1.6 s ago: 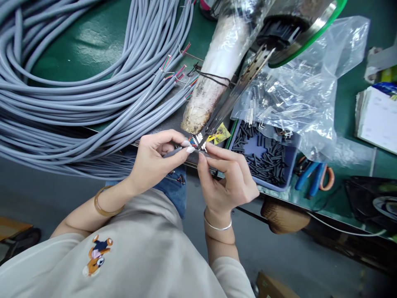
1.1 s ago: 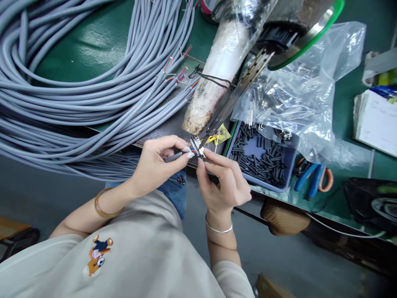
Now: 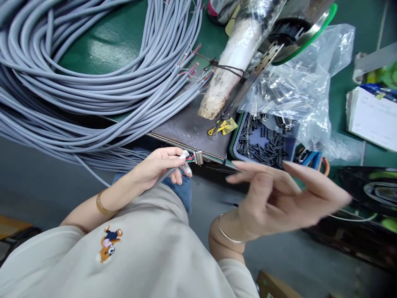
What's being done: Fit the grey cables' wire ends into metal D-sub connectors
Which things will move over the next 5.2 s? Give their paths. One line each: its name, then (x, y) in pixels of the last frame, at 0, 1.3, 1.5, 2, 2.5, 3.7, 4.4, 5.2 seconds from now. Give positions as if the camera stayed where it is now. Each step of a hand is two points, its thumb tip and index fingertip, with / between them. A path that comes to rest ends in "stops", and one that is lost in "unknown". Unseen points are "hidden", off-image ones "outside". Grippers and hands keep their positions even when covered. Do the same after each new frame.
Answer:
metal D-sub connector: (198, 157) (189, 177) hidden hidden hidden hidden hidden hidden
grey cable: hidden hidden (173, 101) (138, 83) (108, 59) (186, 159) (187, 151) (185, 157)
thin solder wire: hidden (261, 158) (262, 159) (275, 163) (272, 160) (232, 138) stops
left hand: (195, 159)/(187, 162) (182, 169)/(182, 170) (177, 127)/(177, 125) (144, 92)/(132, 81) (125, 76)/(106, 58) (199, 161)/(199, 162) (206, 155)/(195, 148) (201, 160)/(200, 151)

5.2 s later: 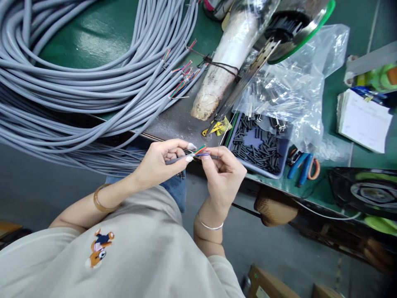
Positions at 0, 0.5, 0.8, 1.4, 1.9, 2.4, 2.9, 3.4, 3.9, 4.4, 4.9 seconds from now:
grey cable: (176, 159) (175, 156) (175, 156) (182, 160) (177, 160) (180, 155) (179, 155) (180, 152) (176, 158) (177, 158) (190, 156)
thin solder wire: (223, 138) (221, 139) (220, 139) (218, 140) (216, 139) (217, 141) (212, 139) (215, 141) (219, 143) stops
left hand: (193, 162)/(193, 153) (193, 156)/(193, 156) (191, 155)/(193, 157) (190, 158)/(197, 158) (189, 157)/(192, 159) (191, 157)/(190, 155) (194, 160)/(186, 153) (193, 157)/(188, 155) (190, 160)/(192, 164) stops

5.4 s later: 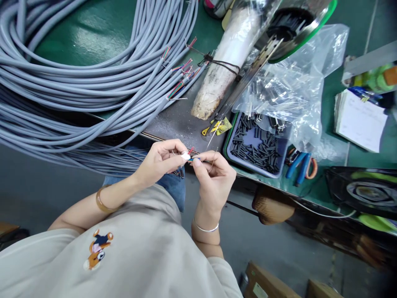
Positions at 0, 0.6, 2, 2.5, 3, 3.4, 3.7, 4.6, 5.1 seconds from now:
grey cable: (184, 155) (181, 161) (177, 161) (198, 239) (170, 152) (184, 152) (186, 152) (184, 149) (183, 149)
metal D-sub connector: hidden hidden hidden hidden hidden (249, 159) (235, 157) (209, 149) (212, 149)
thin solder wire: (212, 138) (214, 139) (214, 148) hidden hidden hidden (222, 159) (229, 139) (226, 139)
left hand: (192, 159)/(184, 161) (191, 170)/(186, 168) (188, 164)/(179, 163) (204, 233)/(199, 258) (181, 152)/(170, 150) (198, 157)/(188, 155) (200, 155)/(190, 156) (199, 151)/(189, 152) (197, 150)/(189, 151)
right hand: (191, 158)/(191, 162) (192, 162)/(192, 167) (190, 170)/(190, 182) (263, 158)/(266, 161) (272, 119)/(276, 121) (257, 154)/(262, 162) (261, 157)/(260, 166) (206, 160)/(207, 159) (210, 159)/(213, 160)

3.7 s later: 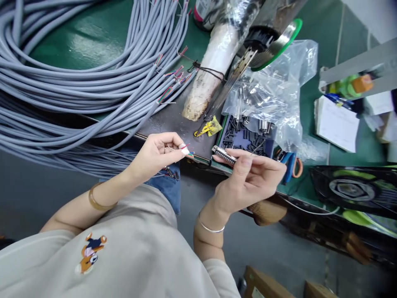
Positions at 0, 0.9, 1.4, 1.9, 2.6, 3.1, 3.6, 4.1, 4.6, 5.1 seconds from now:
grey cable: (179, 151) (176, 148) (175, 149) (179, 142) (180, 138) (179, 139) (179, 140) (177, 141) (177, 145) (178, 141)
metal D-sub connector: (224, 156) (200, 149) (203, 149) (198, 140) (202, 139) (200, 140) (199, 138) (199, 136) (197, 141) (197, 136)
thin solder wire: (212, 157) (218, 139) (216, 139) (218, 135) (220, 130) (221, 132) (219, 132) (218, 131) (219, 132) (220, 134)
left hand: (192, 154)/(182, 155) (191, 150)/(181, 151) (189, 150)/(181, 151) (194, 143)/(187, 146) (196, 140)/(189, 143) (195, 141)/(187, 143) (197, 139)/(187, 142) (195, 139)/(189, 142) (195, 146)/(187, 146) (193, 141)/(186, 142)
right hand: (246, 154)/(246, 163) (198, 160)/(199, 158) (202, 159)/(205, 159) (199, 153)/(201, 156) (200, 150)/(203, 153) (201, 152)/(203, 156) (199, 149)/(202, 152) (197, 148)/(201, 151) (202, 148)/(204, 152) (197, 148)/(200, 150)

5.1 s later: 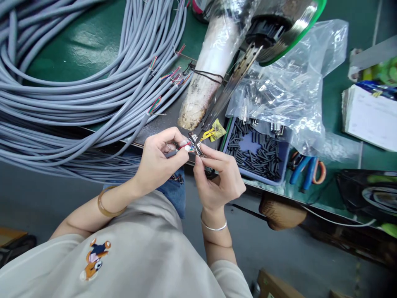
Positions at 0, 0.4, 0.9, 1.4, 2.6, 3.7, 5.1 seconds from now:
thin solder wire: (220, 142) (220, 141) (218, 143) (219, 142) (220, 144) hidden (229, 143)

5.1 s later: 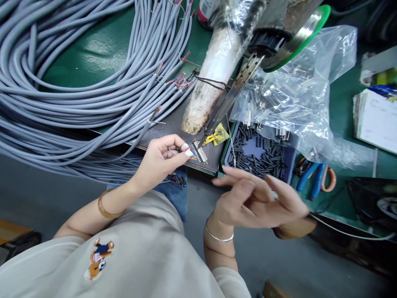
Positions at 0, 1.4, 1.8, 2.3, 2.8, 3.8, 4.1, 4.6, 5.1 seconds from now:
grey cable: (177, 151) (176, 153) (172, 169) (164, 176) (160, 174) (163, 178) (143, 178) (149, 173) (168, 166)
metal D-sub connector: (199, 152) (197, 149) (190, 166) (188, 168) (179, 174) (186, 179) (171, 178) (174, 171) (188, 159)
thin solder wire: (232, 147) (223, 148) (218, 152) (218, 172) (212, 174) (218, 167) (216, 166) (212, 165) (214, 150)
left hand: (198, 155)/(186, 154) (195, 155)/(186, 156) (184, 178)/(184, 167) (177, 186)/(174, 176) (175, 178)/(168, 173) (173, 180)/(170, 177) (149, 175)/(146, 177) (161, 175)/(157, 171) (186, 171)/(177, 170)
right hand: (195, 168)/(205, 164) (198, 161)/(200, 167) (202, 168)/(202, 171) (184, 183)/(181, 184) (176, 180)/(178, 191) (216, 195)/(204, 186) (225, 197)/(237, 197) (190, 187)/(193, 191) (194, 171)/(193, 173)

